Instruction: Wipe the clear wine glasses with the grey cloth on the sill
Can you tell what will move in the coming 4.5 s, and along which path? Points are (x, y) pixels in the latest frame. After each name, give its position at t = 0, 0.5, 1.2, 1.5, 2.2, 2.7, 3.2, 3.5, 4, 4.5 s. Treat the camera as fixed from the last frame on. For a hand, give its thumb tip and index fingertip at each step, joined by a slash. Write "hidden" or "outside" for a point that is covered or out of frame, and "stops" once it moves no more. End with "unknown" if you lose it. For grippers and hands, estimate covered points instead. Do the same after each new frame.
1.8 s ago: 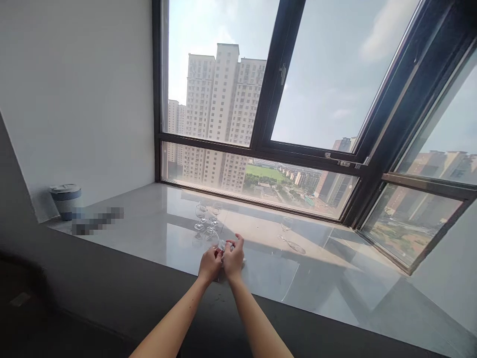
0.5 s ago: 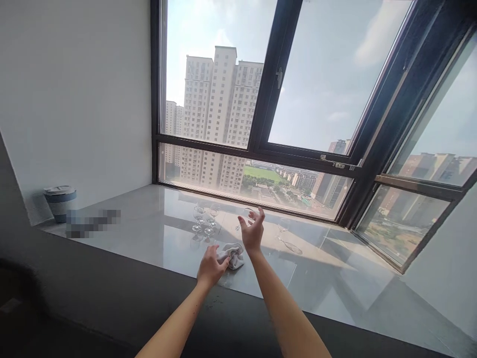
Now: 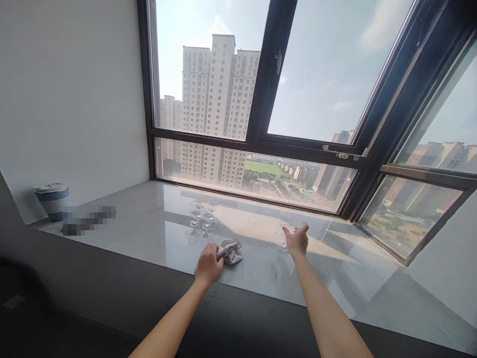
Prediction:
grey cloth: (230, 252) (232, 251) (233, 252) (229, 252) (225, 246) (230, 246) (230, 246) (232, 246) (232, 248) (230, 225)
clear wine glass: (206, 219) (206, 219) (206, 219) (206, 219) (206, 219) (210, 223) (210, 229) (214, 236) (216, 244) (217, 240)
left hand: (220, 255)/(220, 252) (221, 255)/(221, 253) (222, 256)/(223, 254) (222, 261)/(227, 252) (216, 237)/(215, 233) (215, 232)/(212, 224) (212, 244)/(215, 239) (216, 262)/(217, 256) (220, 265)/(218, 264) (219, 265)/(218, 265)
right hand: (284, 227)/(303, 222) (281, 225)/(298, 219) (255, 234)/(263, 221) (229, 253)/(235, 232) (232, 253)/(238, 234) (238, 250)/(244, 234) (239, 250)/(244, 234) (239, 249)/(246, 234) (238, 249)/(244, 237) (240, 231)/(242, 214)

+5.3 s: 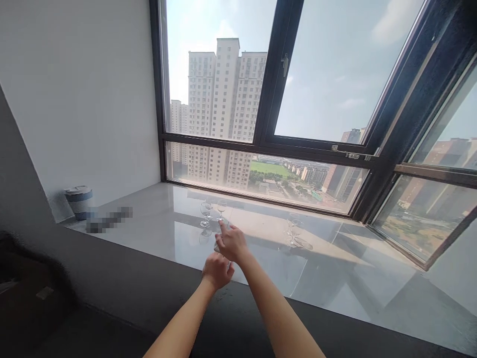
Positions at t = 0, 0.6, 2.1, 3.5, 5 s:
grey cloth: (221, 244) (224, 237) (238, 239) (238, 256) (243, 254)
clear wine glass: (224, 246) (225, 242) (230, 244) (231, 252) (301, 239)
left hand: (231, 264)/(230, 262) (230, 264)/(231, 261) (230, 264)/(230, 266) (224, 261)/(231, 249) (229, 262)/(233, 251)
right hand: (218, 235)/(219, 220) (219, 238)/(218, 220) (241, 235)/(246, 226) (239, 242)/(242, 233) (299, 234)/(314, 230)

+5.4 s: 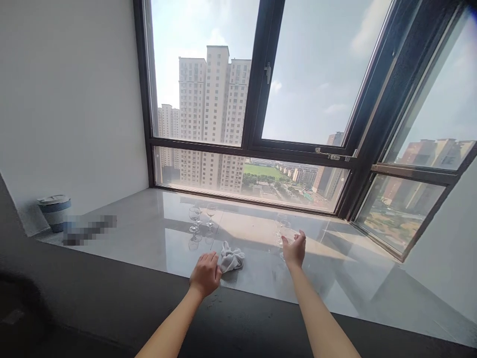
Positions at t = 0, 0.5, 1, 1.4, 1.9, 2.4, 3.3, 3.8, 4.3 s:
left hand: (218, 267)/(220, 259) (217, 266)/(220, 262) (218, 267)/(219, 265) stops
right hand: (284, 235)/(299, 230) (281, 234)/(300, 230) (235, 252)/(240, 236) (231, 257)/(235, 243) stops

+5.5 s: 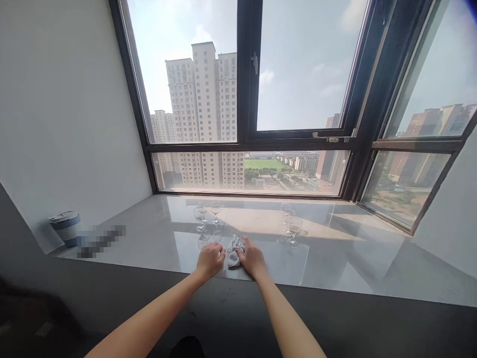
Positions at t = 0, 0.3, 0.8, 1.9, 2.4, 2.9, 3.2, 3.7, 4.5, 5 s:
grey cloth: (235, 253) (237, 252) (238, 252) (237, 252) (234, 253) (234, 253) (234, 253) (236, 251) (211, 244) (208, 239)
clear wine glass: (200, 216) (200, 216) (203, 214) (209, 235) (205, 245) (205, 244) (205, 245) (205, 245) (211, 247) (210, 245)
left hand: (223, 249)/(221, 255) (205, 231)/(204, 229) (207, 227)/(206, 223) (213, 246)/(212, 250) (207, 256)/(206, 253) (207, 257)/(207, 253) (207, 257)/(206, 254) (207, 257)/(207, 254) (219, 260)/(218, 264) (218, 262)/(219, 263)

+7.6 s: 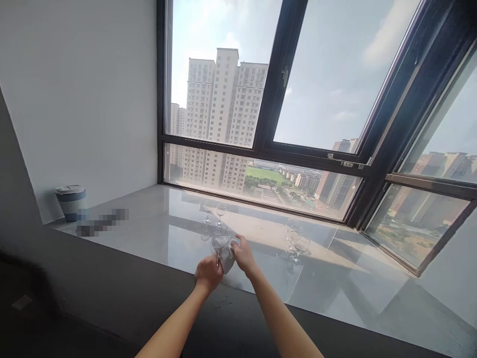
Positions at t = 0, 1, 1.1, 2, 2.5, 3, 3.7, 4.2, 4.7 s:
grey cloth: (226, 253) (224, 247) (228, 249) (235, 252) (235, 252) (235, 252) (235, 252) (235, 253) (245, 259)
clear wine glass: (220, 247) (192, 240) (190, 241) (229, 239) (279, 233) (278, 232) (278, 231) (282, 230) (282, 230)
left hand: (218, 260)/(219, 262) (209, 243)/(210, 254) (208, 243)/(210, 253) (221, 253)/(218, 247) (221, 254)/(219, 252) (220, 255)/(219, 254) stops
right hand: (234, 242)/(235, 235) (234, 241)/(240, 230) (236, 242)/(243, 230) (227, 242)/(237, 222) (270, 225)/(278, 212) (273, 224)/(276, 214) (279, 225)/(272, 213) (241, 242)/(242, 228) (248, 253)/(246, 235)

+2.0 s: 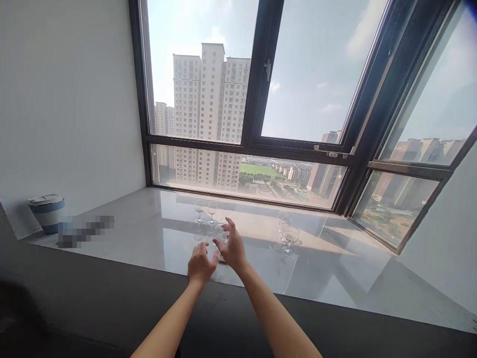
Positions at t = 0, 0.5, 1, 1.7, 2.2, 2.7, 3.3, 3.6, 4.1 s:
grey cloth: (222, 253) (222, 253) (222, 253) (222, 253) (225, 251) (236, 256) (245, 254) (247, 253) (249, 251)
clear wine glass: (218, 238) (269, 227) (269, 226) (269, 225) stops
left hand: (213, 252)/(210, 247) (213, 253)/(211, 252) (212, 254)/(211, 253) (211, 254)/(211, 255) (212, 255)/(211, 255) (210, 254)/(211, 256) (213, 254)/(214, 253) (219, 235)/(215, 229) (218, 220)/(213, 216)
right hand: (217, 241)/(226, 219) (261, 220)/(268, 206) (264, 218)/(266, 208) (269, 219)/(262, 208) (233, 239)/(233, 225) (240, 249)/(238, 232) (244, 249)/(243, 239) stops

